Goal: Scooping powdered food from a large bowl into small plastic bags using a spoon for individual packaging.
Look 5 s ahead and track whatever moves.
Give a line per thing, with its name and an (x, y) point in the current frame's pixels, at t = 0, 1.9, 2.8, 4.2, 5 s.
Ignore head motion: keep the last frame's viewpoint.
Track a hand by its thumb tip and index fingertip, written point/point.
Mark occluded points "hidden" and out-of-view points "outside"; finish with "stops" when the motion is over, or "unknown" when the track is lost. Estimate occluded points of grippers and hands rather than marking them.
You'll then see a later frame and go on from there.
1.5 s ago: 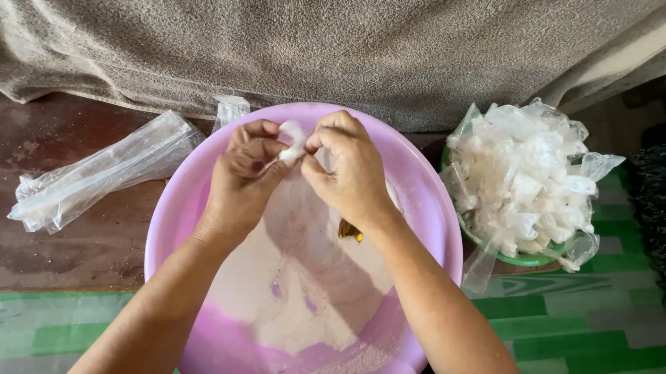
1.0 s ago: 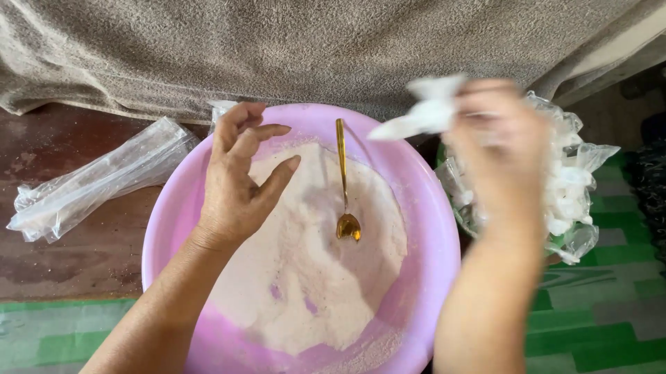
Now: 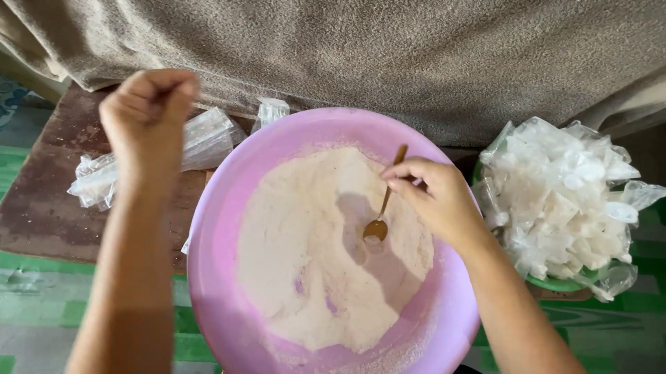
gold spoon: (386, 201) (363, 194) (460, 141) (425, 142) (406, 179)
small clear plastic bag: hidden (111, 84) (314, 201) (323, 223) (325, 215)
left hand: (197, 89)/(196, 76) (131, 73)/(115, 69) (320, 181)/(328, 173) (336, 206)/(352, 170) (328, 188)/(339, 153)
right hand: (390, 183)/(383, 178) (394, 148)/(383, 152) (563, 98)/(552, 97) (503, 74)/(484, 77) (496, 152)/(466, 151)

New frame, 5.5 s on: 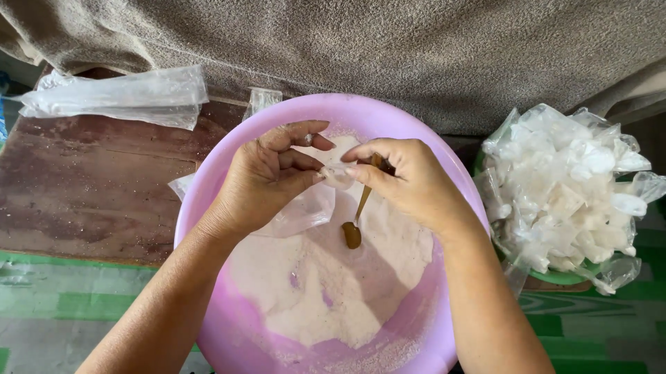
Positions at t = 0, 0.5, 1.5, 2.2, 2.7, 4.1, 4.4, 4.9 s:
small clear plastic bag: (312, 203) (312, 207) (312, 205) (330, 202) (329, 197) (327, 199) (325, 200) (335, 192)
long clear plastic bag: (117, 98) (128, 102) (190, 147) (190, 147) (116, 106) (206, 154) (200, 148) (112, 104)
left hand: (321, 177)/(325, 129) (133, 133)/(121, 92) (172, 88)/(171, 82) (336, 176)/(337, 177) (150, 147)/(100, 89) (205, 135)/(209, 133) (190, 125)/(193, 121) (327, 186)/(311, 197)

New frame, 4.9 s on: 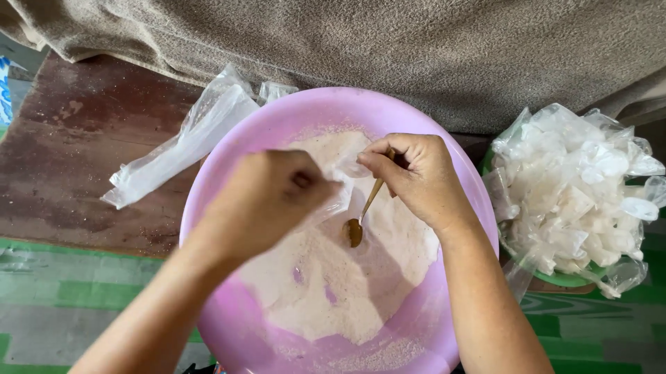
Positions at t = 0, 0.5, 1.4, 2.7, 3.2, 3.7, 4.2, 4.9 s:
gold spoon: (368, 203) (370, 203) (444, 177) hidden (400, 198) (544, 104) (400, 224) (371, 233)
small clear plastic bag: (339, 189) (342, 196) (347, 186) (371, 183) (348, 191) (360, 180) (342, 188) (381, 155)
left hand: (331, 183)/(315, 194) (341, 175)/(340, 174) (342, 166)/(339, 176) (356, 169)/(349, 188) (338, 172)/(333, 188) (343, 160)/(332, 179) (340, 162)/(324, 182) (345, 154)/(325, 167)
right hand: (360, 156)/(359, 164) (369, 156)/(367, 165) (533, 120)/(507, 133) unknown

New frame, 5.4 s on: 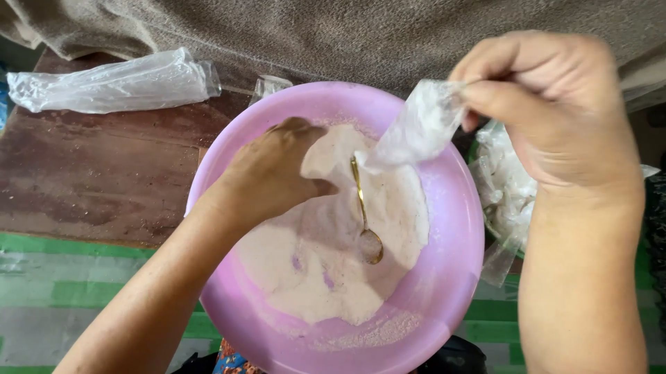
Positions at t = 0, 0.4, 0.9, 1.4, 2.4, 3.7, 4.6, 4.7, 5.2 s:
small clear plastic bag: (416, 127) (385, 130) (379, 145) (375, 103) (366, 156) (361, 162) (564, 209) hidden hidden
long clear plastic bag: (114, 84) (114, 84) (114, 84) (114, 84) (114, 84) (114, 84) (127, 85) (131, 80) (106, 92)
left hand: (335, 191)/(327, 130) (386, 186)/(388, 155) (370, 205)/(366, 107) (349, 155)/(346, 172) (348, 160)/(356, 148) (357, 155)/(362, 171) (130, 83)/(132, 53) (146, 88)/(135, 64) (171, 74)/(152, 74)
right hand: (441, 102)/(436, 101) (430, 91)/(428, 96) (403, 119)/(400, 118) (411, 134)/(428, 103) (387, 136)/(378, 125) (370, 152)/(368, 150) (569, 218)/(566, 204) (475, 202)/(472, 184) (354, 174)/(358, 185)

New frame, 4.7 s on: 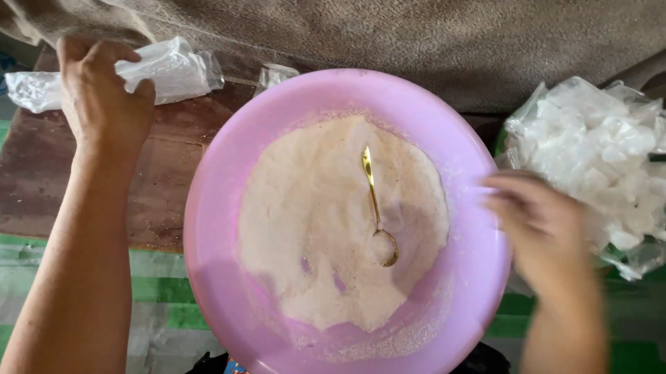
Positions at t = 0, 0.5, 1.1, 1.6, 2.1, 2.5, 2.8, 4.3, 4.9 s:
gold spoon: (376, 209) (376, 213) (397, 176) (409, 158) (449, 135) (563, 151) (536, 162) (383, 220) (383, 220)
long clear plastic bag: (127, 76) (105, 89) (104, 92) (149, 112) (210, 83) (293, 112) (313, 111) (457, 72) (381, 151)
left hand: (145, 83)/(131, 59) (171, 67)/(151, 69) (167, 70)/(156, 59) (212, 102)/(203, 94) (182, 113)/(210, 91) (353, 177)/(371, 157) (376, 174)/(392, 147) (377, 159)/(383, 169) (329, 138)/(326, 128)
right hand: (497, 199)/(494, 178) (364, 167)/(369, 180) (422, 135)/(409, 142) (444, 120)/(438, 122) (509, 103)/(500, 101) outside outside (509, 107)/(527, 60) (424, 141)/(417, 161)

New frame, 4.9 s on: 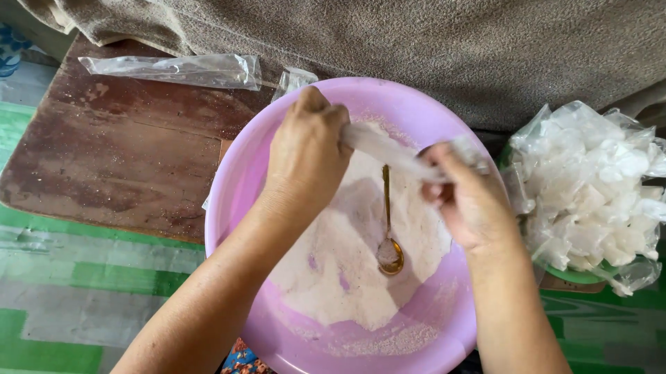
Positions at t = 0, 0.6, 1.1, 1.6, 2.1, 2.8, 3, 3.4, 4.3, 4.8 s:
gold spoon: (388, 221) (388, 221) (388, 221) (388, 221) (388, 221) (388, 221) (388, 220) (394, 207) (454, 155) (540, 167)
long clear plastic bag: (395, 154) (412, 155) (399, 151) (539, 173) outside hidden hidden hidden hidden hidden
long clear plastic bag: (172, 70) (172, 70) (172, 70) (172, 70) (231, 80) (398, 121) (308, 212) (289, 308) (342, 254) (376, 219)
left hand: (345, 139)/(343, 130) (393, 163)/(391, 158) (397, 161)/(398, 158) (273, 69)/(247, 39) (213, 82)/(220, 74) (349, 169)/(349, 171) (346, 230)/(345, 233) (198, 303)/(207, 290) (305, 298)/(314, 300) (363, 181)/(381, 182)
right hand: (435, 148)/(427, 167) (437, 156)/(434, 129) (405, 155)/(409, 155) (574, 179)/(591, 167) outside (408, 186)/(399, 184) (389, 176)/(389, 175) (392, 174)/(400, 149) (499, 133)/(490, 135) (619, 151)/(609, 148)

